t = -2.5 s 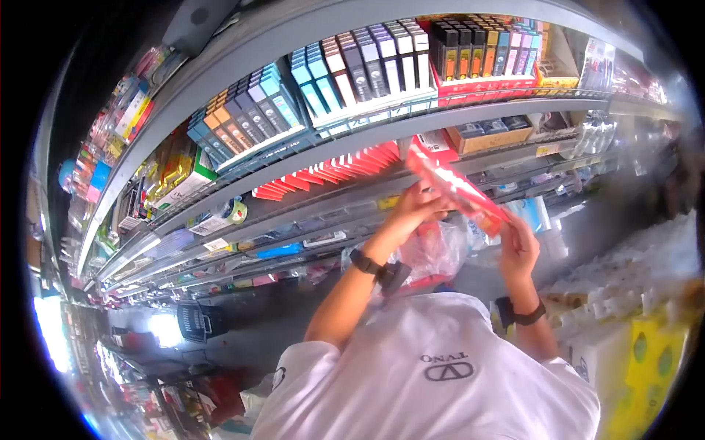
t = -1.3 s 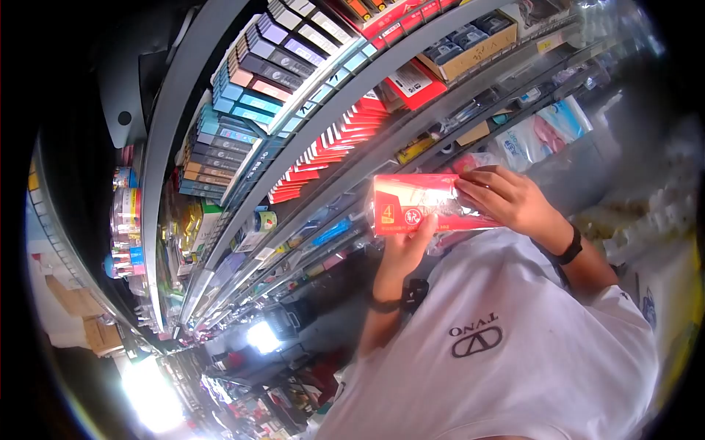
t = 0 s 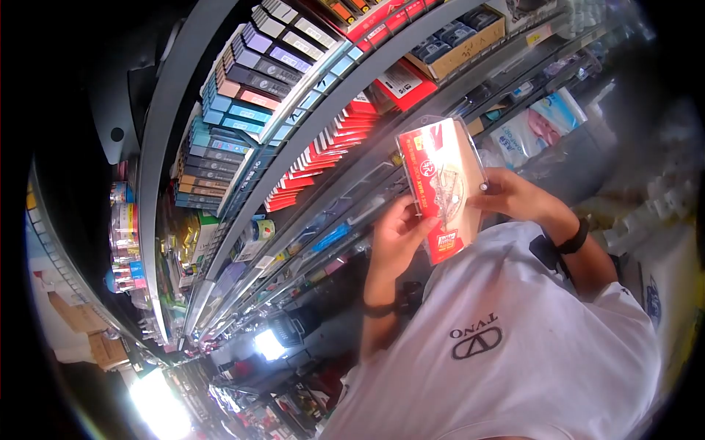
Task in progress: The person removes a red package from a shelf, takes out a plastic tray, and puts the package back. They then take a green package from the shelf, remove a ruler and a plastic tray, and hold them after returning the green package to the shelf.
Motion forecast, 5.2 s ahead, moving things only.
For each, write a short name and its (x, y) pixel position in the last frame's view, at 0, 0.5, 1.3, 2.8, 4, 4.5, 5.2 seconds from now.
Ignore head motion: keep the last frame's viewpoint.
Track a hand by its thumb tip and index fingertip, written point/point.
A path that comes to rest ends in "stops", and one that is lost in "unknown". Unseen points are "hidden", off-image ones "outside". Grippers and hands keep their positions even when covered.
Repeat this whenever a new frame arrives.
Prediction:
red ruler-set package: (443, 187) (444, 181) (440, 185) (435, 168) (447, 166) (430, 176) (381, 196)
clear plastic ruler and protractor set: hidden hidden hidden hidden (460, 182) (464, 177) (437, 156)
left hand: (432, 218)/(422, 188) (460, 223)/(424, 174) (439, 209)/(414, 173) (443, 202)/(409, 166) (437, 200)/(425, 173) (418, 199)/(417, 189) (372, 205)/(361, 183)
right hand: (470, 203)/(457, 185) (465, 213)/(456, 203) (466, 214)/(458, 178) (463, 196)/(459, 165) (456, 196)/(444, 175) (468, 193)/(460, 176) (458, 177)/(456, 169)

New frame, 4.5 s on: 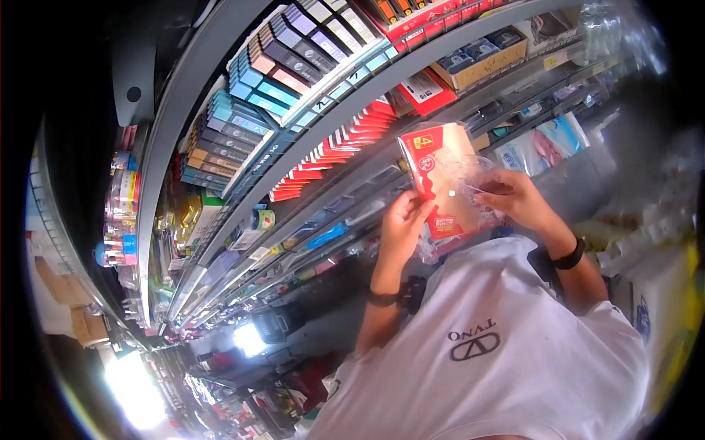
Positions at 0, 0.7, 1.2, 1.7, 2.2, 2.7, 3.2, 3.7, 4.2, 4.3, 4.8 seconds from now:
red ruler-set package: (444, 180) (394, 195) (388, 194) (372, 207) (360, 223) (343, 231) (358, 221) (376, 212) (383, 208) (384, 209) (378, 214)
clear plastic ruler and protractor set: (476, 185) (454, 162) (428, 164) (396, 195) (385, 201) (372, 191) (365, 192) (383, 187) (398, 182) (399, 183) (402, 186)
left hand: (430, 202)/(429, 193) (384, 203)/(376, 180) (392, 214)/(389, 189) (393, 228)/(383, 219) (371, 242)/(369, 231) (338, 231)/(346, 230) (349, 222)/(362, 219) (372, 219)/(379, 211) (381, 215)/(386, 214) (385, 218)/(388, 217) (377, 221)/(382, 215)
right hand: (479, 200)/(472, 184) (472, 183)/(470, 176) (435, 192)/(437, 171) (391, 217)/(397, 199) (386, 223)/(391, 208) (372, 210)/(381, 201) (370, 212)/(380, 200) (395, 194)/(396, 193) (404, 210)/(404, 188) (407, 215)/(410, 191) (407, 212)/(415, 198)

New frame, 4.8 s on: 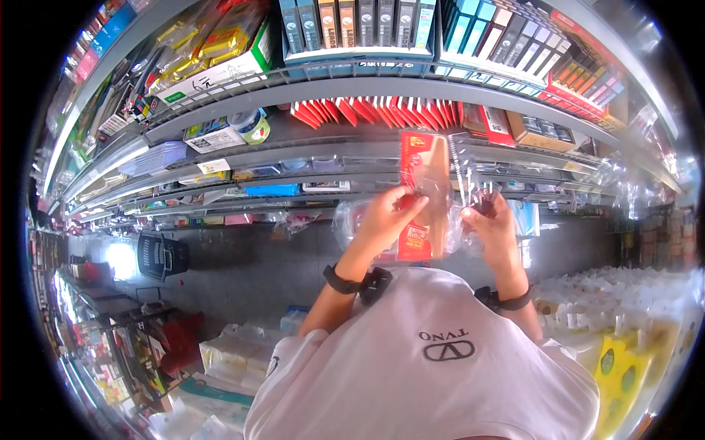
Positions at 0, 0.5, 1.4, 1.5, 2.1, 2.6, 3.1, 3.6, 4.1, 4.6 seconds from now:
red ruler-set package: (423, 195) (398, 188) (419, 197) (427, 200) (431, 197) (388, 188) (430, 196) (434, 192) (431, 198) (439, 202)
clear plastic ruler and protractor set: (470, 185) (492, 182) (469, 193) (466, 196) (447, 192) (479, 197) (444, 189) (442, 191) (440, 186) (432, 184)
left hand: (425, 202)/(419, 198) (394, 188)/(395, 185) (418, 201)/(415, 197) (421, 204)/(418, 201) (432, 210)/(427, 205) (386, 189)/(384, 184) (424, 208)/(424, 197) (427, 205)/(423, 199) (434, 207)/(431, 200) (442, 217)/(443, 207)
right hand: (464, 208)/(471, 201) (497, 190)/(490, 194) (465, 209)/(465, 198) (458, 211)/(461, 200) (447, 214)/(453, 203) (487, 197)/(476, 186) (452, 206)/(452, 194) (447, 205)/(455, 196) (447, 201)/(452, 192) (442, 211)/(449, 186)

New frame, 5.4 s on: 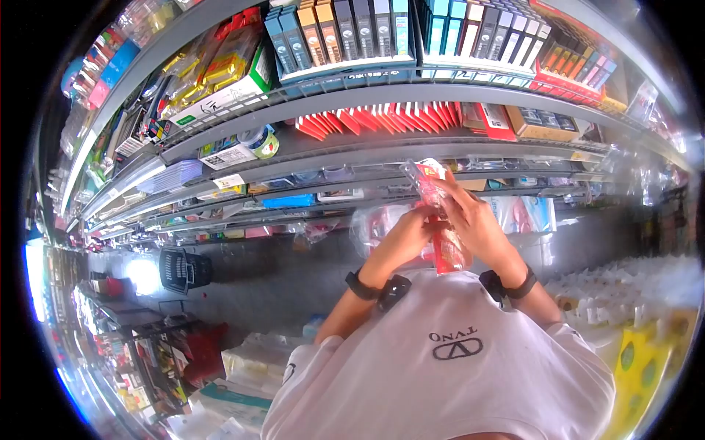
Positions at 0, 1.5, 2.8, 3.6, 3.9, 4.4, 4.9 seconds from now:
red ruler-set package: (443, 214) (444, 188) (453, 196) (475, 186) (487, 188) (493, 197) (487, 201)
clear plastic ruler and protractor set: (426, 189) (475, 196) (505, 181) (489, 192) (493, 196) (496, 205) (488, 209)
left hand: (443, 225)/(444, 216) (440, 206)/(417, 159) (443, 213)/(433, 172) (463, 218)/(452, 171) (474, 226)/(467, 176) (476, 211)/(479, 201) (470, 213)/(474, 203)
right hand: (447, 205)/(439, 181) (471, 205)/(468, 186) (509, 181)/(502, 179) (490, 204)/(495, 192) (491, 204)/(492, 189) (500, 202)/(495, 195) (501, 209)/(489, 198)

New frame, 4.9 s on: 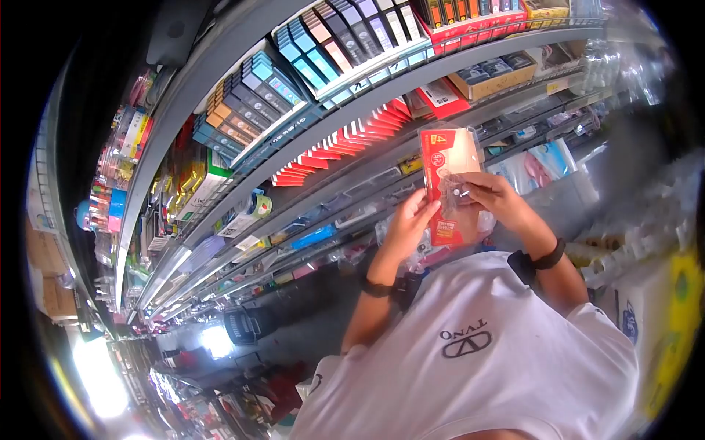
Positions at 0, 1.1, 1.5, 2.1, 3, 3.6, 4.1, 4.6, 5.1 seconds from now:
red ruler-set package: (452, 185) (419, 187) (424, 190) (439, 187) (452, 182) (464, 187) (491, 238) (413, 193) (416, 189)
left hand: (438, 204)/(442, 191) (426, 198)/(421, 186) (433, 213)/(423, 195) (441, 231)/(425, 205) (450, 221)/(436, 197) (456, 238)/(442, 208) (447, 243)/(448, 222) (395, 203)/(408, 184) (380, 207)/(360, 185)
right hand: (466, 188)/(454, 181) (449, 192)/(442, 181) (445, 203)/(441, 190) (450, 212)/(447, 197) (450, 202)/(450, 177) (465, 227)/(468, 200) (468, 244)/(465, 220) (462, 207)/(446, 174) (473, 176)/(458, 173)

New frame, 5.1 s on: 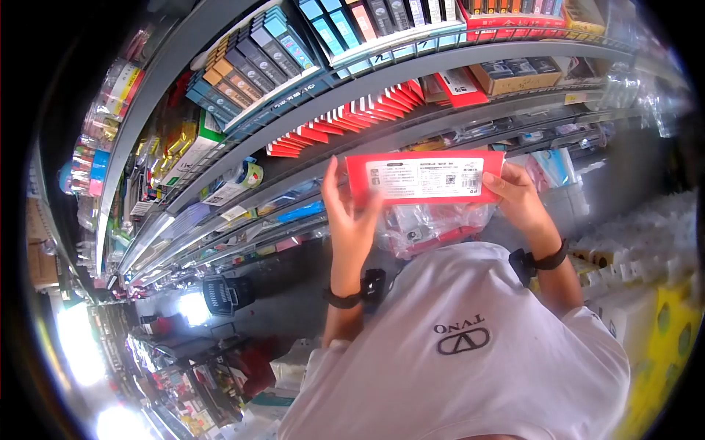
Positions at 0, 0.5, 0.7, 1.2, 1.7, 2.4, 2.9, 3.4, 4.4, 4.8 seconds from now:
red ruler-set package: (425, 178) (422, 187) (407, 205) (351, 208) (328, 173) (388, 144) (435, 98) (414, 91) (423, 92) (424, 91)
red package with barcode label: (460, 86) (460, 86) (460, 86) (460, 86) (460, 86) (460, 86) hidden hidden (448, 93) (499, 88)
left hand: (385, 192)/(366, 166) (378, 207)/(373, 192) (362, 219)/(361, 200) (332, 241)/(331, 233) (362, 241)/(335, 206) (364, 231)/(365, 206) (340, 237)/(337, 216) (336, 245)/(336, 228) (430, 99)/(422, 78) (423, 94)/(417, 78)
right hand: (487, 174)/(471, 168) (473, 178)/(467, 175) (458, 179)/(452, 177) (406, 173)/(403, 153) (364, 228)/(361, 190) (423, 170)/(420, 141) (461, 107)/(460, 84) (403, 89)/(411, 79) (462, 108)/(468, 86) (524, 112)/(528, 103)

